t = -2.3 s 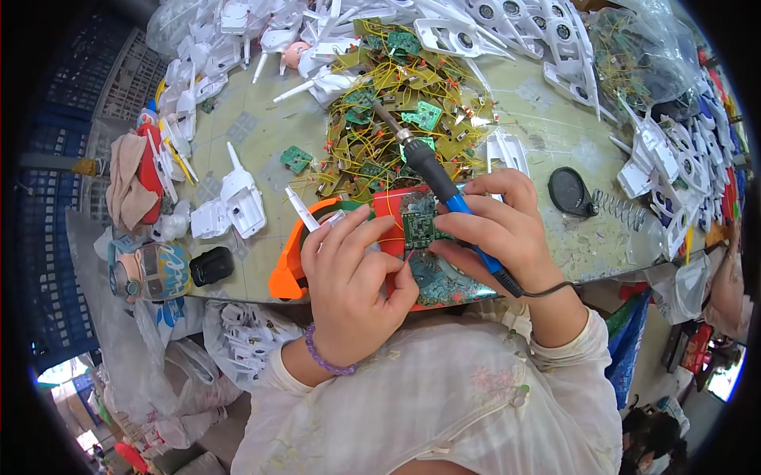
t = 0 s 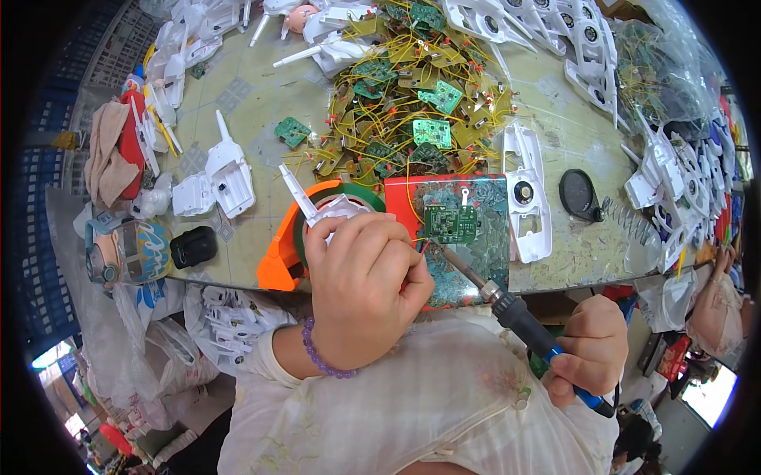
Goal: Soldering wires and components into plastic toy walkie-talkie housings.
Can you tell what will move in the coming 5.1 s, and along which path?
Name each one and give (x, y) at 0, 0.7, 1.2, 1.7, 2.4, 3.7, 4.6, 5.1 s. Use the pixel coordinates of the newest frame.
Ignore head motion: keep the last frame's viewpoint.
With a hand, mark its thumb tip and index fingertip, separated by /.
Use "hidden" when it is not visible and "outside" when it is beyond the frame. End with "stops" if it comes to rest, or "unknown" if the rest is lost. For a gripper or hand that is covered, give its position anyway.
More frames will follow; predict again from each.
blue and black soldering iron: (518, 318) (519, 319) (568, 304) (691, 286) (645, 238) stops
green circuit board with yellow wires: (451, 223) (451, 223) (451, 223) (451, 223) (464, 222) (332, 239) hidden hidden
white front housing with speaker: (524, 196) (524, 196) (524, 196) (524, 196) (524, 196) (456, 243) stops
left hand: (406, 261)/(406, 264) (407, 259)/(406, 262) (407, 261)/(406, 264) (402, 261)/(402, 250) (441, 243)/(462, 202) (328, 261)/(300, 227) (410, 271)/(416, 257) (419, 257)/(423, 242)
right hand: (540, 375)/(555, 364) (540, 374)/(554, 362) (584, 371)/(603, 344) (702, 319)/(704, 315) (575, 249)/(591, 246) (401, 267)/(400, 253) (503, 267)/(527, 258) (618, 264)/(628, 264)

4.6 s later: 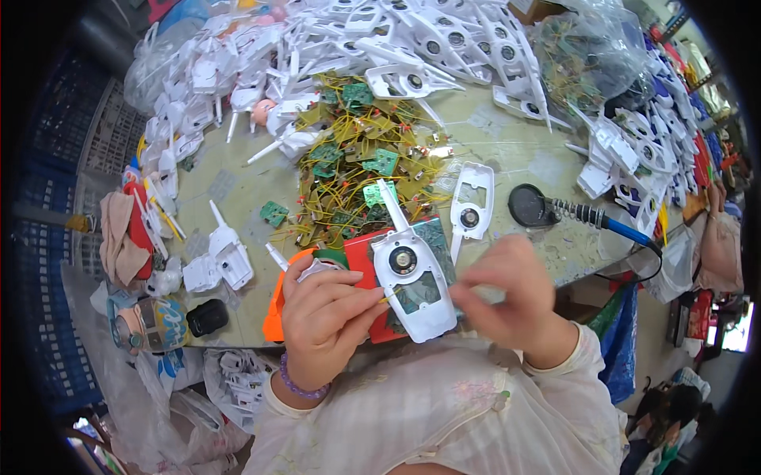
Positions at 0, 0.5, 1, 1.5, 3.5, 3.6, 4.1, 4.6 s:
blue and black soldering iron: (604, 221) (604, 221) (610, 218) (553, 307) (493, 322) stops
left hand: (380, 307)/(379, 295) (385, 295)/(384, 282) (380, 291)/(378, 283) (394, 289)/(387, 289) (391, 294)/(387, 292) stops
right hand: (452, 289)/(464, 277) (587, 257)/(597, 254) (638, 218)/(633, 213) (607, 360)/(601, 327) (539, 368)/(543, 344) (539, 367)/(542, 343) (550, 379)/(545, 341) (551, 375)/(544, 339)

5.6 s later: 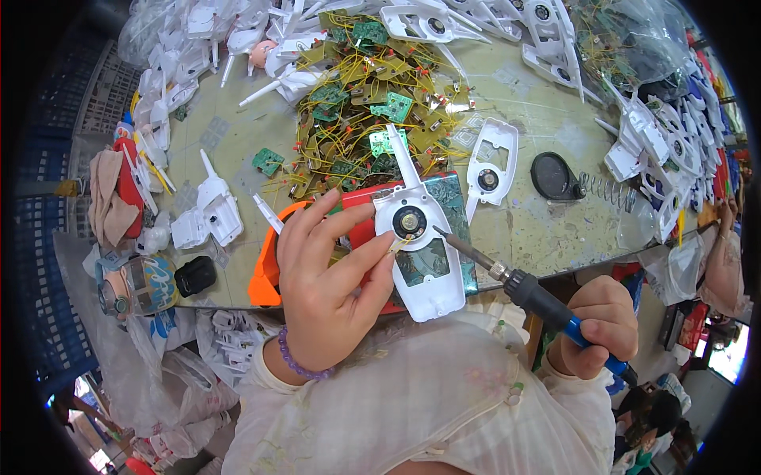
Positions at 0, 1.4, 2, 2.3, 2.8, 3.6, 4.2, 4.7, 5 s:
blue and black soldering iron: (537, 300) (527, 299) (523, 298) (522, 297) (518, 297) (517, 296) (529, 301) (624, 254) (686, 258)
left hand: (380, 260)/(386, 241) (391, 276)/(387, 274) (388, 272)/(386, 272) (390, 274)/(384, 273) (390, 275)/(386, 273) (390, 274)/(387, 271) (391, 274)/(388, 272) (407, 274)/(398, 247) (420, 306)/(422, 283)
right hand: (588, 361)/(588, 324) (583, 370)/(578, 323) (579, 368)/(573, 320) (579, 367)/(573, 319) (573, 367)/(566, 323) (573, 367)/(568, 324) (572, 360)/(576, 331) (655, 323)/(650, 288) (704, 274)/(708, 274)

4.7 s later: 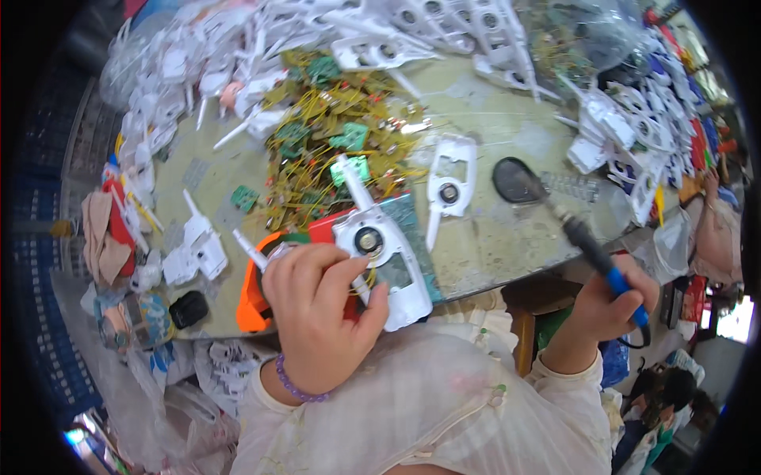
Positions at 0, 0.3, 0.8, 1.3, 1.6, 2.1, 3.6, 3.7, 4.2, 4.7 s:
blue and black soldering iron: (589, 246) (664, 238) (599, 189) stops
white front housing with speaker: (380, 259) (380, 259) (380, 259) (376, 246) (354, 244) (275, 291) (215, 391) (223, 396) hidden hidden
white back housing with antenna: (276, 259) (276, 259) (276, 259) (276, 259) (276, 259) (282, 285) (233, 397) (243, 400) hidden hidden
white front housing with speaker: (376, 52) (376, 52) (376, 52) (376, 52) (376, 52) (376, 52) (384, 36) (380, 54) (416, 153) (452, 198)
left hand: (375, 290)/(361, 266) (389, 319)/(383, 297) (280, 295)/(262, 283) (309, 259)/(319, 240) (292, 272)/(291, 262) (279, 296)/(278, 284) (188, 371)/(190, 369) (196, 378)/(198, 378) (206, 372)/(196, 377) (194, 203)/(188, 187)
right hand: (634, 308)/(626, 275) (688, 249)/(691, 248) (592, 204)/(592, 204) (408, 292)/(417, 263) (400, 267)/(402, 232) (330, 333)/(296, 326) (401, 56)/(404, 52) (394, 50)/(401, 46) (433, 187)/(417, 150) (439, 224)/(441, 198)

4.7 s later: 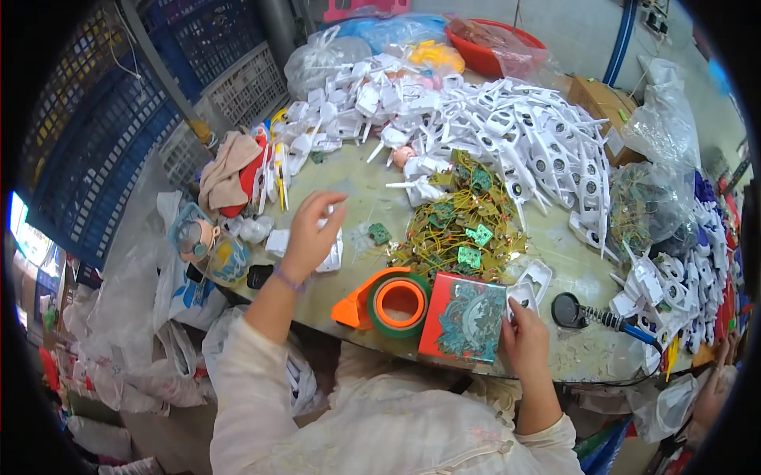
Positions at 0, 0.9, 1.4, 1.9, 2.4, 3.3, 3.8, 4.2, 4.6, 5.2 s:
white front housing with speaker: (521, 302) (522, 317) (520, 309) (520, 309) (520, 324) (518, 277) stops
white back housing with antenna: hidden (341, 201) (348, 197) (366, 269) (394, 303) stops
green circuit board with yellow wires: (378, 233) (378, 233) (378, 233) (378, 233) (378, 233) (422, 252) (438, 270) (457, 297) (461, 303) (467, 287)
left hand: (340, 211)/(342, 197) (320, 200)/(325, 198) (328, 188)/(328, 185) (341, 198)/(347, 197) (369, 219)/(366, 205) (400, 252)/(413, 246) (428, 273)/(442, 250) (429, 303)/(435, 272) (435, 313)/(443, 287) (389, 349)/(406, 342)
right hand: (501, 320)/(511, 302) (491, 354)/(493, 342) (507, 337)/(509, 328) (526, 325)/(526, 316) (521, 373)/(522, 367) (485, 295)/(485, 277) (448, 302)/(450, 282) (470, 305)/(476, 283) (470, 319)/(485, 290) (476, 287)/(474, 267)

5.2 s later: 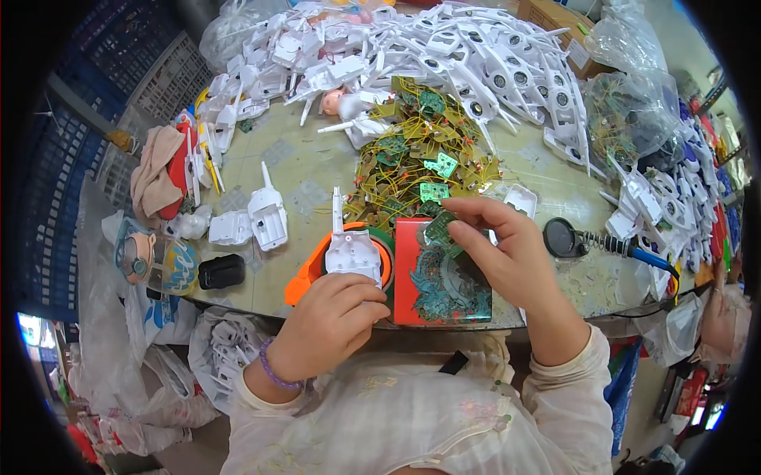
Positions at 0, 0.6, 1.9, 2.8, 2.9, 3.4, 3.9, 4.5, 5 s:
blue and black soldering iron: (630, 251) (630, 251) (630, 251) (630, 251) (630, 251) (630, 251) (630, 251) (636, 250) (630, 353)
green circuit board with yellow wires: (444, 232) (433, 250) (441, 224) (417, 273) (417, 273) (417, 273) (410, 272) stops
left hand: (365, 323)/(382, 312) (384, 305)/(380, 294) (391, 314)/(389, 303) (397, 315)/(396, 305) (396, 315)/(395, 304) (385, 309)/(391, 296) (393, 300)/(395, 293) stops
right hand: (454, 229)/(447, 204) (440, 249)/(430, 234) (441, 228)/(461, 224) (428, 319)/(418, 303) (427, 322)/(419, 306) (428, 295)/(433, 263) (490, 279)/(500, 249) (661, 249)/(654, 244) (664, 381)/(660, 365)

